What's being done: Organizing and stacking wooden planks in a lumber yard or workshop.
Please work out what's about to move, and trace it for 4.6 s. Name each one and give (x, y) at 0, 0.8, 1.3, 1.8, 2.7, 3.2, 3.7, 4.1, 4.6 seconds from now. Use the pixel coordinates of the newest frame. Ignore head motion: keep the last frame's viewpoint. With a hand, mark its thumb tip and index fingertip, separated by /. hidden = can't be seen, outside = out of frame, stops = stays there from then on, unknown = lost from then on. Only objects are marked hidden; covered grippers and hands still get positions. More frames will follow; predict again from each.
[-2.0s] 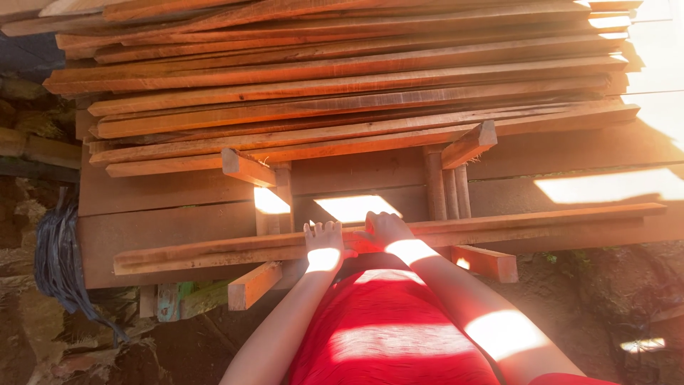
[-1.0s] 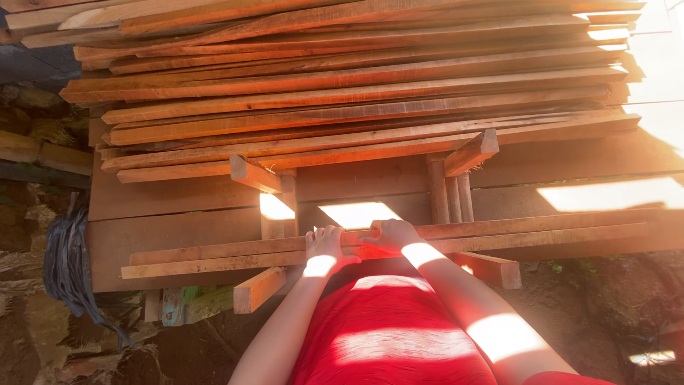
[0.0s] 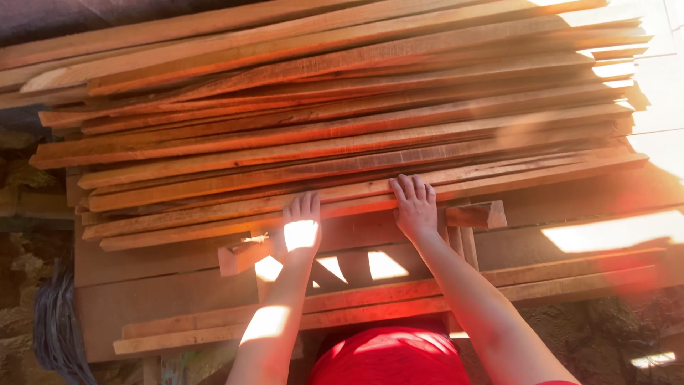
long wooden slat: (372, 203) (372, 229) (371, 261) (377, 242) (377, 271) (379, 270) (377, 272) (382, 272) (383, 274)
left hand: (313, 211)/(313, 191) (309, 252)/(303, 228) (337, 273)/(336, 256) (339, 252)/(338, 237) (357, 316)/(358, 298) stops
right hand: (397, 205)/(394, 177) (425, 221)/(424, 201) (401, 265)/(405, 248) (400, 246)/(402, 225) (372, 273)/(368, 259) (371, 271)/(378, 258) (365, 272)/(375, 259) (364, 273)/(373, 261) (362, 277)/(372, 260)

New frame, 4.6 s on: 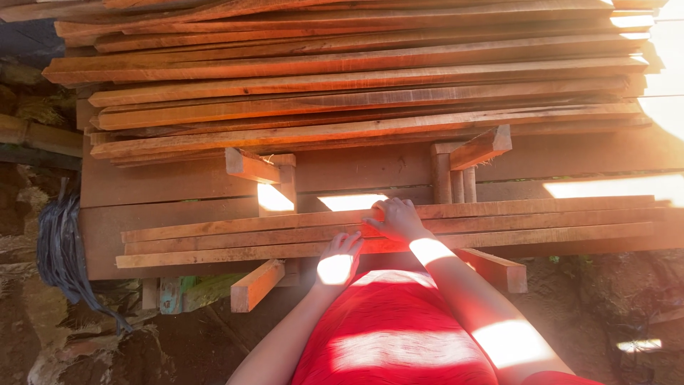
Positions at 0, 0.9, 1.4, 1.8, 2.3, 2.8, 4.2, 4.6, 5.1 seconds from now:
long wooden slat with split end: (366, 128) (366, 128) (371, 138) (381, 130) (377, 133) (371, 189) (381, 201) stops
left hand: (358, 257)/(360, 241) (339, 161)/(327, 138) (324, 158)/(321, 139) (322, 149)/(320, 136) (327, 157)/(318, 139) (346, 203)/(343, 187) (355, 257)/(354, 227) stops
right hand: (366, 222)/(376, 209) (388, 150)/(402, 130) (398, 153)/(404, 126) (409, 145)/(414, 127) (408, 155)/(417, 124) (380, 197)/(384, 179) (369, 214)/(375, 194) (363, 214)/(377, 196) (361, 210)/(371, 193)

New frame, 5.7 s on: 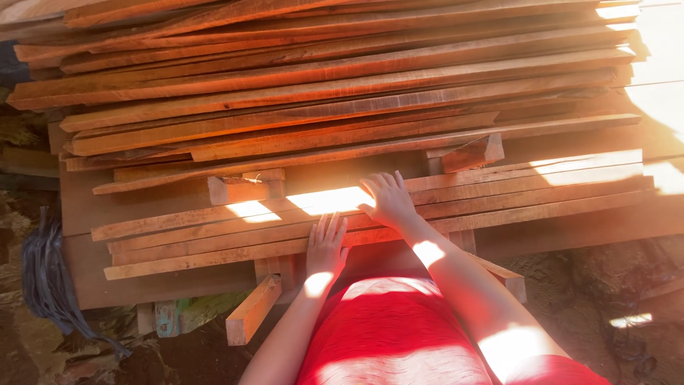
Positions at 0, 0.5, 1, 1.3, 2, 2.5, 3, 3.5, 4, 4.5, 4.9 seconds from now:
long wooden slat with split end: (371, 196) (374, 195) (373, 214) (367, 239) (370, 252) (374, 249) (371, 247) (373, 248) (369, 252) stops
left hand: (348, 250)/(347, 219) (350, 250)/(348, 226) (349, 233)/(340, 211) (357, 285)/(362, 277) (334, 267)/(332, 250) (338, 262)/(330, 246) (343, 262)/(335, 244) (350, 260)/(341, 244) (345, 266)/(339, 252) (343, 275)/(345, 265) (346, 276)/(346, 265)
right hand: (360, 207)/(363, 181) (358, 204)/(363, 186) (355, 228)/(368, 212) (355, 251)/(365, 233) (375, 265)/(378, 244) (372, 262)/(378, 240) (366, 261)/(377, 239) (370, 261)/(381, 246) (361, 234)/(368, 217) (366, 248)/(367, 234) (361, 247)/(370, 230)

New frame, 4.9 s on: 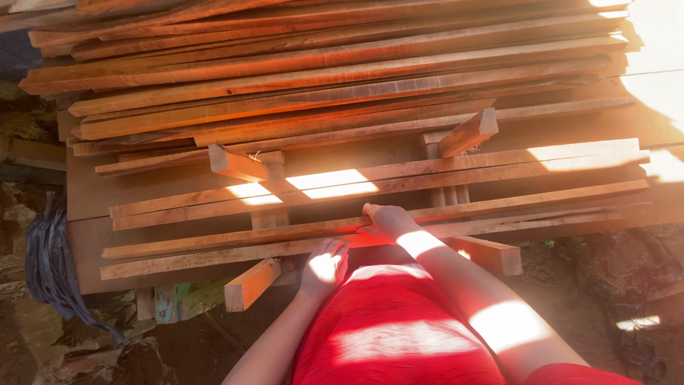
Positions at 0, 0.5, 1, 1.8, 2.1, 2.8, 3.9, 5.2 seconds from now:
long wooden slat with dark knots: (379, 187) (379, 187) (379, 187) (379, 187) (379, 185) (380, 210) (375, 208) (388, 169)
long wooden slat: (374, 173) (374, 173) (374, 173) (374, 173) (374, 173) (374, 173) (374, 173) (367, 188)
left hand: (346, 257)/(346, 245) (344, 257)/(344, 244) (345, 258)/(344, 243) (346, 255)/(346, 246) (349, 249)/(348, 244) (350, 252)/(349, 232) (355, 247)/(333, 204) (366, 197)/(352, 183)
right hand: (361, 231)/(370, 215) (355, 228)/(365, 215) (354, 228)/(361, 214) (358, 225)/(362, 213) (369, 197)/(377, 179) (360, 213)/(368, 198) (352, 218)/(362, 204) (358, 184)/(361, 166)

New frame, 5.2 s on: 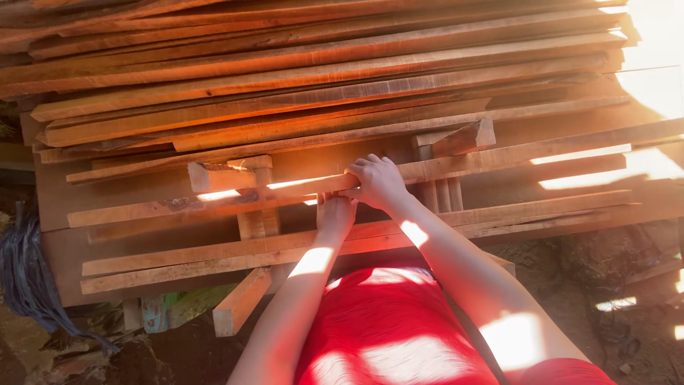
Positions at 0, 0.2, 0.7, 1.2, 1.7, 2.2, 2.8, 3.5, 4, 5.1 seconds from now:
long wooden slat with dark knots: (379, 176) (383, 176) (371, 180) (367, 178) (367, 178) (367, 178) (367, 202) (369, 201) (368, 198) (372, 192)
long wooden slat: (358, 195) (360, 201) (369, 215) stops
left hand: (357, 201)/(343, 186) (352, 215)/(344, 195) (356, 234)/(347, 209) (348, 261)/(346, 241) (346, 259)/(346, 239) (341, 255)/(326, 215) (340, 257)/(331, 226) (339, 256)/(329, 225) (339, 255)/(328, 224) (344, 231)/(330, 211)
right hand: (348, 194)/(351, 174) (350, 192)/(348, 177) (352, 192)/(347, 173) (351, 219)/(364, 207) (348, 224)/(349, 207) (349, 221)/(350, 212) (351, 210)/(353, 199) (349, 209)/(354, 199) (348, 206)/(350, 191) (345, 203)/(355, 184)

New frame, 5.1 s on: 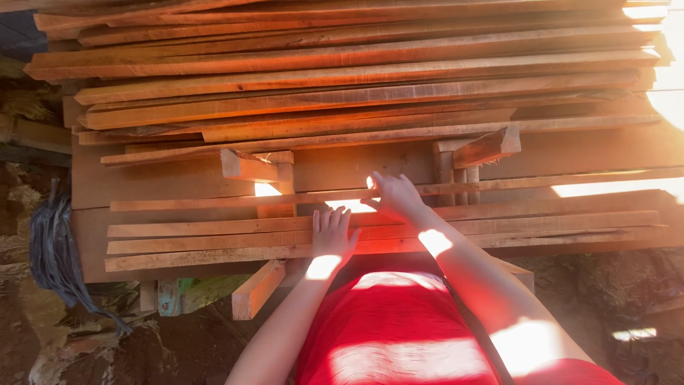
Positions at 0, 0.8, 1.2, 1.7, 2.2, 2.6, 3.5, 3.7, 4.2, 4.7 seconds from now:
long wooden slat with dark knots: (391, 192) (381, 185) (381, 185) (381, 185) (381, 185) (380, 184) (379, 199) (379, 202) (376, 195) (383, 199)
long wooden slat: (381, 219) (378, 210) (382, 210) (386, 200) (385, 215) stops
left hand: (359, 231)/(346, 210) (358, 239)/(349, 220) (355, 255)/(351, 236) (352, 257)/(351, 237) (354, 259)/(349, 230) (359, 256)/(348, 214) (355, 252)/(347, 221) stops
right hand: (362, 203)/(373, 185) (360, 223)/(370, 210) (361, 222)/(372, 215) (355, 212)/(353, 194) (358, 221)/(360, 211) (359, 198)/(366, 183) (363, 211)/(375, 195) (361, 210)/(371, 193) (359, 204)/(365, 187) (358, 205)/(371, 193)

